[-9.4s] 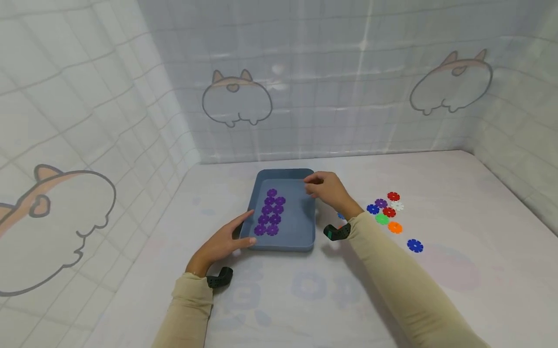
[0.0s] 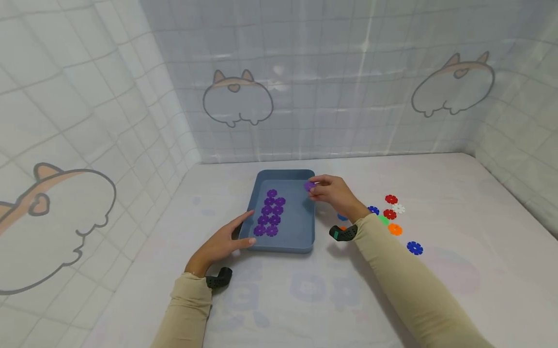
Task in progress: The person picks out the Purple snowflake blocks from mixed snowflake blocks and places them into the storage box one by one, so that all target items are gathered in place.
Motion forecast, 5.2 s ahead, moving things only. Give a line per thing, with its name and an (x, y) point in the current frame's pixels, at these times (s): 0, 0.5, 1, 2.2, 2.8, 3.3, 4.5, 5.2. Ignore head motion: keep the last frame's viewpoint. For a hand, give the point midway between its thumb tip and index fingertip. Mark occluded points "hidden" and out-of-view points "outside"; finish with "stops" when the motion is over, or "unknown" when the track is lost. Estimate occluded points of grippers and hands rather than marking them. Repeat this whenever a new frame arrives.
purple snowflake block: (310, 187) (296, 183) (291, 183) (285, 186) (285, 189) (284, 191) stops
right hand: (303, 186) (289, 184) (284, 182) (279, 185) stops

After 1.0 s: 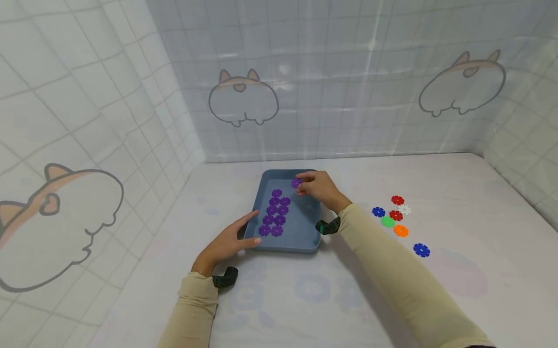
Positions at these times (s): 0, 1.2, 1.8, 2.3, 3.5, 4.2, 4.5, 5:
purple snowflake block: (296, 183) (290, 186) (290, 189) (289, 191) stops

